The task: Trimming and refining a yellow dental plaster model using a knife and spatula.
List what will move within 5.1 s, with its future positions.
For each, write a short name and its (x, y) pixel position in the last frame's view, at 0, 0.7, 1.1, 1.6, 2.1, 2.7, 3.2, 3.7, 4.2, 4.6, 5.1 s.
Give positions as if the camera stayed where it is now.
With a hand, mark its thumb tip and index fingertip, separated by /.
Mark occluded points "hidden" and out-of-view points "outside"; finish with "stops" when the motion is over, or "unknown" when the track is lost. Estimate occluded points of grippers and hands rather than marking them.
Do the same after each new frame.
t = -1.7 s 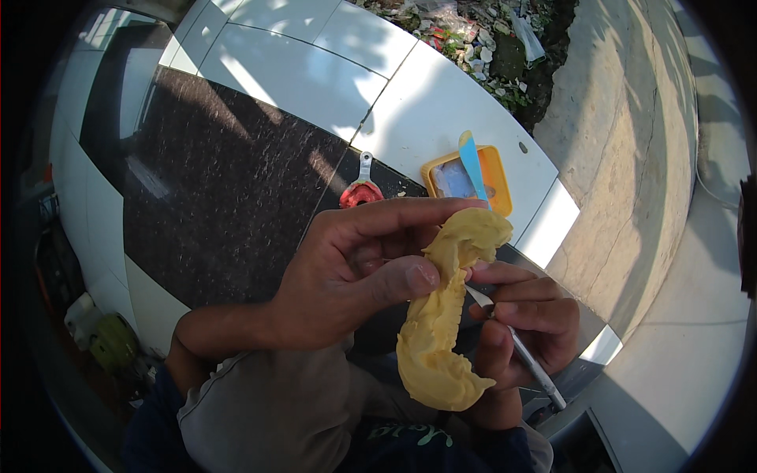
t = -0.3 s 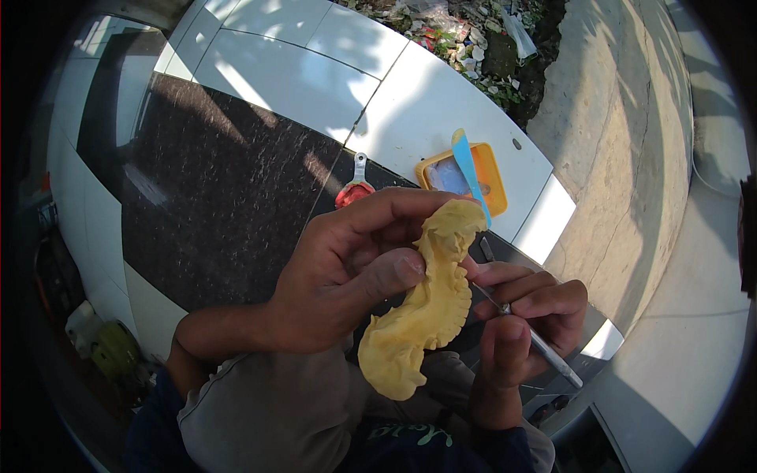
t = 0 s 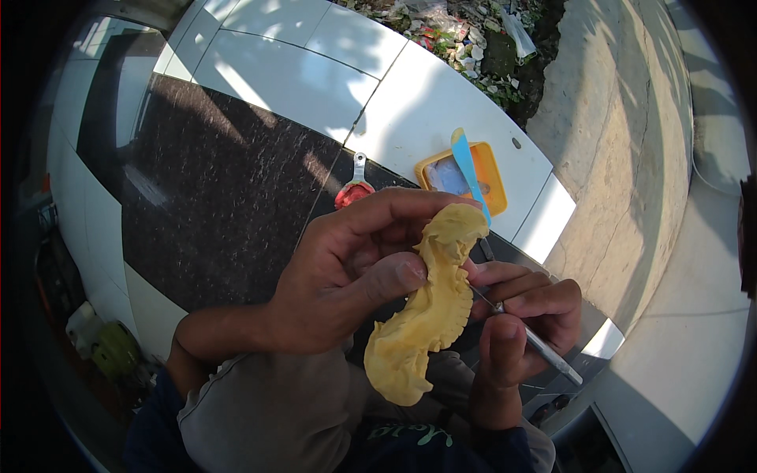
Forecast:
yellow dental plaster model: (435, 306) (443, 315) (427, 273) (441, 241) (446, 234) (437, 230) (437, 230) (427, 210) (446, 273) (441, 306) (438, 307)
silver craft knife: (530, 335) (537, 303) (532, 285) (507, 180) (506, 177) (491, 187) (489, 184) (524, 207) (541, 310) (536, 338) (524, 340)
left hand: (415, 271)/(450, 198) (424, 297)/(454, 206) (411, 249)/(431, 185) (447, 229)/(460, 197) (456, 223)/(458, 209) (445, 221)/(444, 206) (445, 220)/(443, 205) (425, 192)/(433, 180) (437, 236)/(462, 194) (447, 278)/(473, 218) unknown
right hand: (497, 316)/(520, 300) (492, 295)/(509, 243) (514, 262)/(512, 237) (493, 166)/(496, 158) (488, 158)/(491, 152) (469, 161)/(473, 164) (469, 161)/(472, 163) (522, 189)/(510, 186) (517, 291)/(534, 273) (504, 326)/(533, 300) (480, 332)/(519, 304)

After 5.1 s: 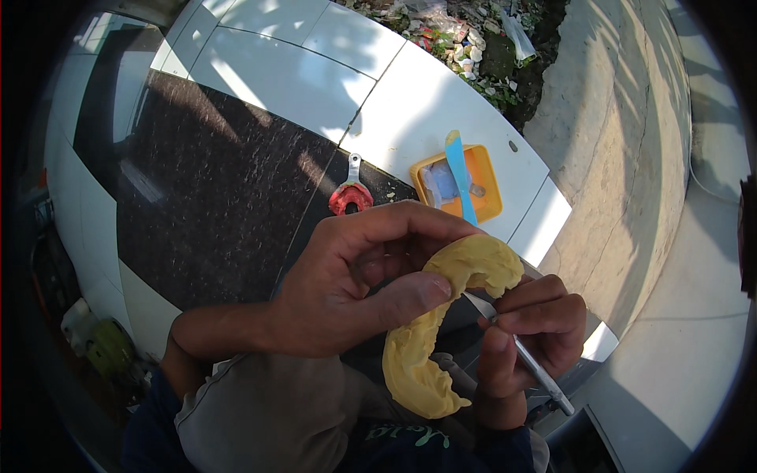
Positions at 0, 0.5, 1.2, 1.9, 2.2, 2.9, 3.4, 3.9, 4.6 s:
yellow dental plaster model: (435, 318) (432, 319) (426, 321) (422, 324) (437, 313) (438, 324) (446, 330) (439, 327) (432, 337)
silver craft knife: (522, 351) (522, 351) (528, 350) (528, 352) (536, 343) (532, 355) (546, 298) (548, 316) (512, 376)
right hand: (478, 343)/(517, 315) (489, 325)/(513, 314) (501, 326)/(516, 313) (493, 329)/(512, 309) (513, 325)/(533, 308) (486, 342)/(516, 321) (495, 299)/(520, 243) (523, 320)/(536, 255) (487, 351)/(511, 342)

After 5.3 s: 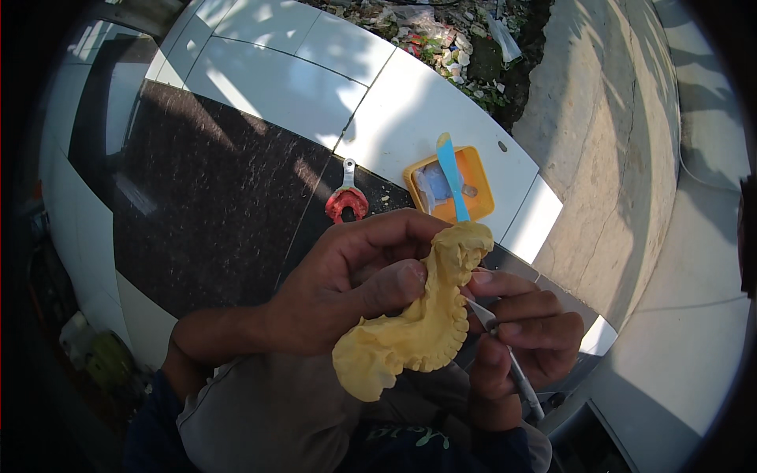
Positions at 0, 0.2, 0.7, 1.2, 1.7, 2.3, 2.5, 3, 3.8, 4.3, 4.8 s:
yellow dental plaster model: (433, 322) (430, 320) (430, 312) (431, 303) (459, 240) (458, 233) (461, 221) (471, 229) (467, 230) (470, 229) (460, 217)
silver craft knife: (509, 355) (537, 336) (532, 289) (555, 291) (538, 294) (586, 311) (536, 359) (492, 356) (484, 356) (494, 331) (510, 368)
left hand: (415, 269)/(454, 232) (414, 272)/(455, 241) (420, 272)/(453, 229) (416, 261)/(451, 227) (421, 271)/(417, 210) (420, 251)/(445, 200) (422, 274)/(439, 190) (415, 283)/(433, 194) (413, 286)/(429, 197) (417, 288)/(432, 194) (414, 274)/(429, 181)
right hand: (479, 331)/(504, 324) (512, 322)/(522, 298) (464, 286)/(494, 238) (558, 272)/(534, 228) (512, 327)/(523, 239) (590, 350)/(578, 246) (526, 386)/(534, 322) (446, 328)/(491, 323) (434, 333)/(483, 326) (427, 314)/(454, 277) (441, 326)/(479, 297)

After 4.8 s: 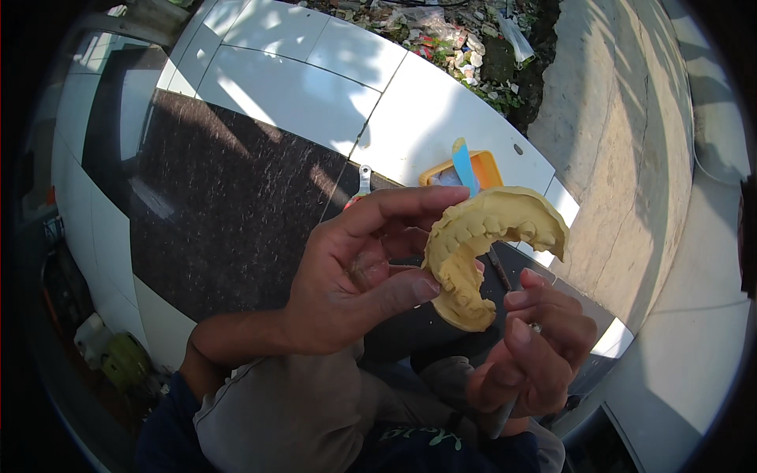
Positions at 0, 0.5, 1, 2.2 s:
yellow dental plaster model: (475, 232) (458, 231) (465, 224) (462, 235)
silver craft knife: (520, 381) (505, 327) (543, 330) (560, 296)
left hand: (430, 289)/(445, 195) (427, 266)/(456, 199) (435, 304)/(428, 184) (417, 308)/(423, 191)
right hand: (455, 338)/(492, 313) (477, 304)/(508, 309) (465, 323)/(504, 291) (453, 321)/(528, 268)

